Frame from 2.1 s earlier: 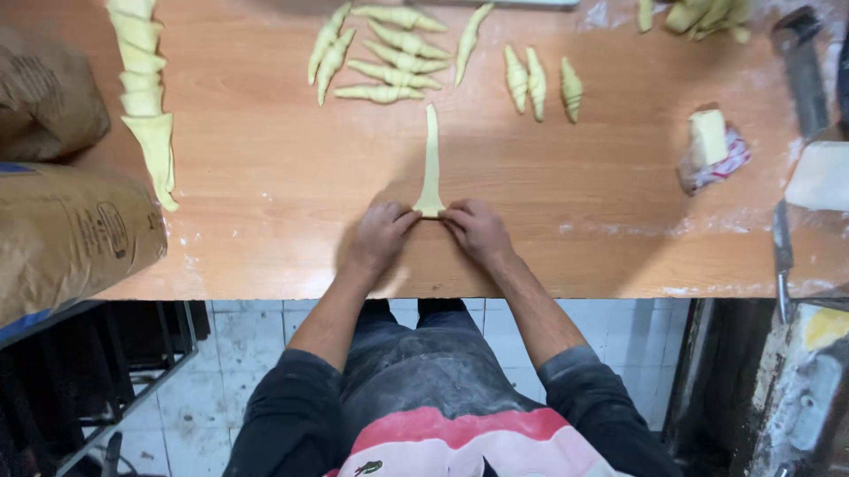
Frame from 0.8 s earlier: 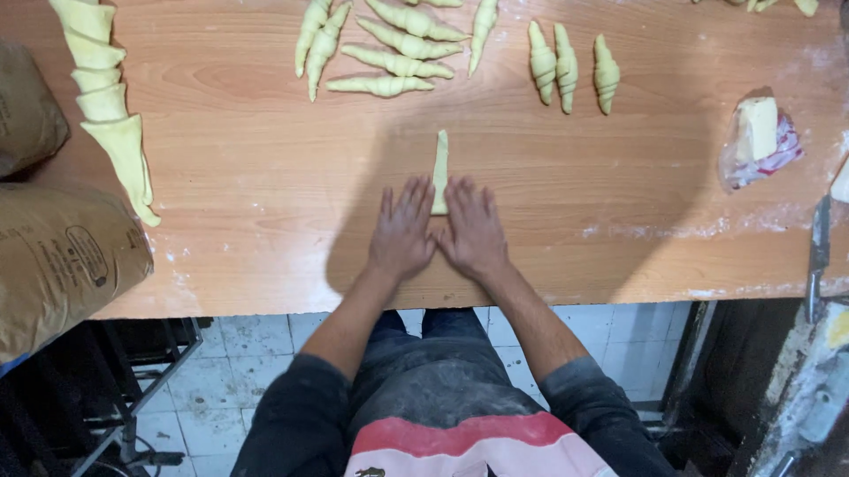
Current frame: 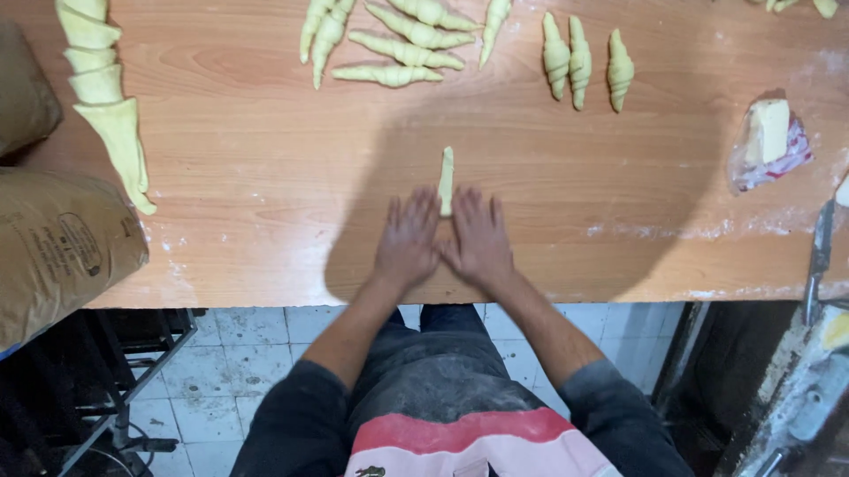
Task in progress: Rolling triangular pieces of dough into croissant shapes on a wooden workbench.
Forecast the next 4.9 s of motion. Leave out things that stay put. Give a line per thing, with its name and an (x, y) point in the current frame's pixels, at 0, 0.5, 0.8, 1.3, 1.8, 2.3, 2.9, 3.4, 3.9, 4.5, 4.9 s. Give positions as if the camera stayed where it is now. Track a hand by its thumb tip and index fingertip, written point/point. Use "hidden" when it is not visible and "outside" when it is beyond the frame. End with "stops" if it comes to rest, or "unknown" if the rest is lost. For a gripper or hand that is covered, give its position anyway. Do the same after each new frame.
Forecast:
pale croissant dough piece: (446, 207) (448, 222) (450, 198) (449, 216) (448, 200) (444, 236) (473, 219) (496, 206) (654, 56) (650, 73) (650, 73)
pale croissant dough piece: (118, 138) (118, 138) (118, 138) (118, 138) (118, 138) (118, 138) (118, 138) (118, 138) (118, 138) (67, 97) (205, 248)
left hand: (446, 241)/(434, 196) (435, 230)/(438, 214) (448, 248)/(444, 212) (436, 221)/(441, 204) (451, 228)/(439, 177) (435, 252)/(434, 231) (503, 161)/(471, 107) (499, 225)/(485, 181) (169, 203)/(169, 183) (79, 148)/(80, 130) (155, 281)/(163, 237)
right hand: (436, 243)/(458, 198) (457, 224)/(462, 208) (441, 253)/(452, 212) (452, 233)/(458, 216) (441, 233)/(461, 189) (454, 246)/(462, 231) (513, 245)/(537, 255) (527, 210)/(515, 192) (646, 80)/(675, 55) (366, 236)/(372, 200) (219, 290)/(223, 240)

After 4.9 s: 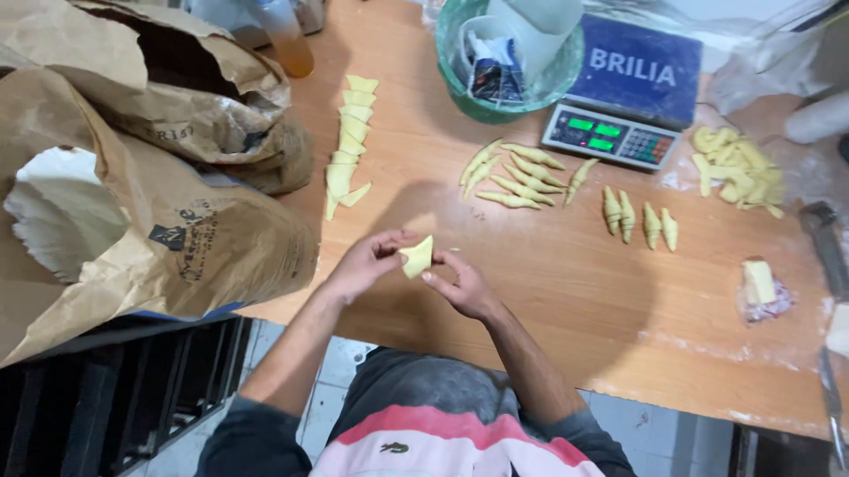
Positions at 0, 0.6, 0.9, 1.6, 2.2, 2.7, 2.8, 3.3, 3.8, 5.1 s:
pale croissant dough piece: (417, 257) (453, 316) (499, 327) (650, 354) (639, 275) (559, 273) (559, 277) (558, 297) (564, 276) (563, 294)
left hand: (404, 260)/(414, 238) (445, 277)/(459, 299) (499, 298)/(505, 318) (715, 389)/(693, 359) (619, 281)/(627, 269) (541, 320)/(548, 294) (551, 324)/(549, 291) (540, 310)/(549, 300) (561, 292)/(555, 256) (539, 329)/(544, 304)
right hand: (425, 280)/(428, 255) (462, 321)/(456, 331) (503, 339)/(504, 354) (626, 393)/(627, 348) (647, 282)/(650, 272) (560, 323)/(567, 296) (550, 319)/(561, 290) (562, 312)/(564, 302) (554, 291)/(571, 261) (555, 328)/(567, 302)

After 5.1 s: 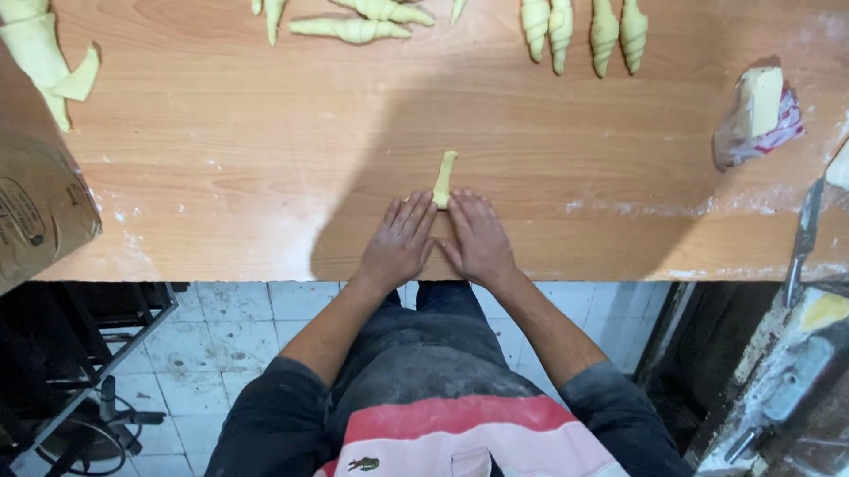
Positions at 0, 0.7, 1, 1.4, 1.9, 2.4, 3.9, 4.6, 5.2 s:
pale croissant dough piece: (442, 195) (449, 207) (447, 196) (446, 216) (442, 202) (478, 161) outside stops
pale croissant dough piece: (36, 56) (36, 56) (36, 56) (36, 56) (36, 56) (36, 56) outside (334, 288) (495, 305)
left hand: (426, 234)/(430, 201) (427, 235)/(435, 204) (440, 226)/(440, 177) (428, 224)/(436, 206) (492, 227)/(474, 173) (494, 183)/(491, 161) (23, 83)/(23, 72) (312, 224)/(331, 245) (488, 232)/(479, 257)
right hand: (443, 234)/(457, 197) (446, 227)/(457, 197) (437, 223)/(462, 182) (446, 237)/(456, 215) (490, 163)/(526, 155) (506, 282)/(506, 270) (306, 196)/(313, 165) (341, 292)/(348, 295) (515, 317)/(509, 324)

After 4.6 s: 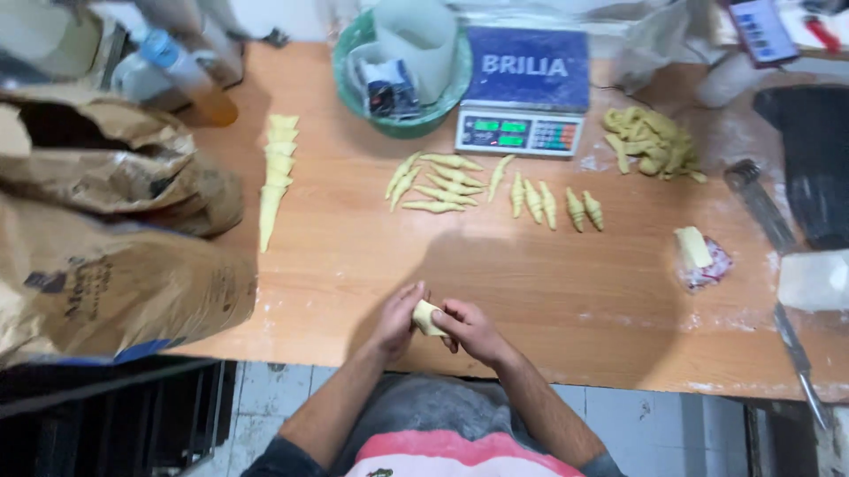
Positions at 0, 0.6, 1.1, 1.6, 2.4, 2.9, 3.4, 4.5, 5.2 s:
pale croissant dough piece: (428, 318) (535, 350) (521, 303) (547, 329) (477, 289) (482, 284) (479, 291) (481, 304) (484, 300)
left hand: (418, 283)/(426, 299) (520, 303)/(516, 329) (508, 242)/(493, 257) (547, 341)/(546, 320) (461, 326)/(463, 302) (471, 303)/(476, 291) (481, 312)/(470, 277) (475, 315)/(476, 303) (476, 311)/(478, 296)
right hand: (434, 317)/(435, 328) (545, 349)/(543, 363) (574, 368)/(556, 356) (535, 334)/(532, 302) (487, 328)/(488, 308) (484, 303)/(490, 289) (475, 319)/(487, 287) (484, 320)/(489, 307) (484, 312)/(491, 293)

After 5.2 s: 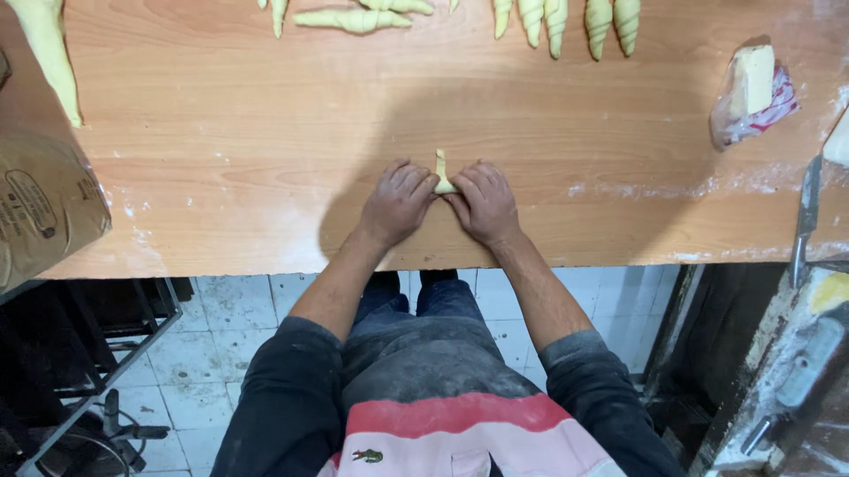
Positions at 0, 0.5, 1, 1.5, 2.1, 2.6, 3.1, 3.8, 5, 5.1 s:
pale croissant dough piece: (443, 184) (439, 187) (433, 208) (457, 178) (486, 203) outside (651, 18) stops
pale croissant dough piece: (48, 42) (48, 42) (48, 42) (48, 42) (48, 42) (48, 42) outside (245, 185) (566, 258) (526, 251)
left hand: (433, 197)/(435, 176) (437, 213)/(427, 160) (422, 224)/(419, 200) (485, 168)/(445, 116) (488, 210)/(464, 180) (161, 126)/(152, 111) outside (217, 195)/(241, 163) (564, 332)/(631, 286) (555, 280)/(578, 227)
right hand: (443, 199)/(454, 173) (435, 211)/(449, 164) (443, 213)/(451, 199) (500, 198)/(521, 188) (502, 193)/(478, 193) (640, 8)/(681, 2) (365, 125)/(379, 82) (244, 209)/(251, 191) (546, 265)/(552, 211) (542, 226)/(541, 190)

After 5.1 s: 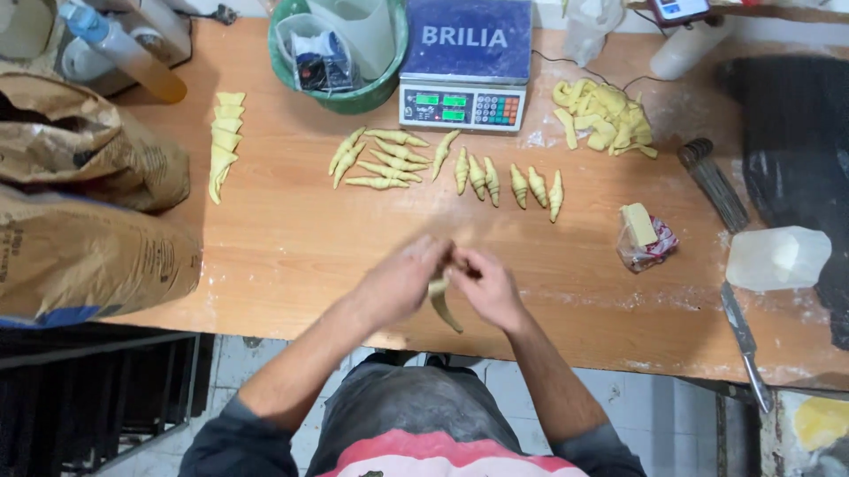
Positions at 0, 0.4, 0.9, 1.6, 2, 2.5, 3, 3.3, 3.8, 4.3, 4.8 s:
pale croissant dough piece: (439, 285) (415, 234) (418, 265) (418, 277) (418, 268) (417, 279) (416, 290) (417, 278) (417, 291) (418, 285) (414, 294)
left hand: (441, 285)/(451, 253) (393, 263)/(408, 246) (412, 311)/(409, 280) (402, 309)/(408, 284) (412, 277)/(410, 261) (416, 296)/(408, 265) (406, 309)/(410, 295) (416, 291)/(406, 258) (406, 311)/(407, 288) (410, 294)/(409, 274) (414, 322)/(420, 304)
right hand: (450, 272)/(448, 250) (430, 257)/(425, 246) (415, 305)/(424, 275) (417, 309)/(420, 283) (420, 277)/(420, 263) (413, 300)/(424, 267) (423, 300)/(421, 282) (415, 294)/(426, 261) (421, 302)/(422, 279) (417, 291)/(421, 274) (415, 271)/(428, 257)

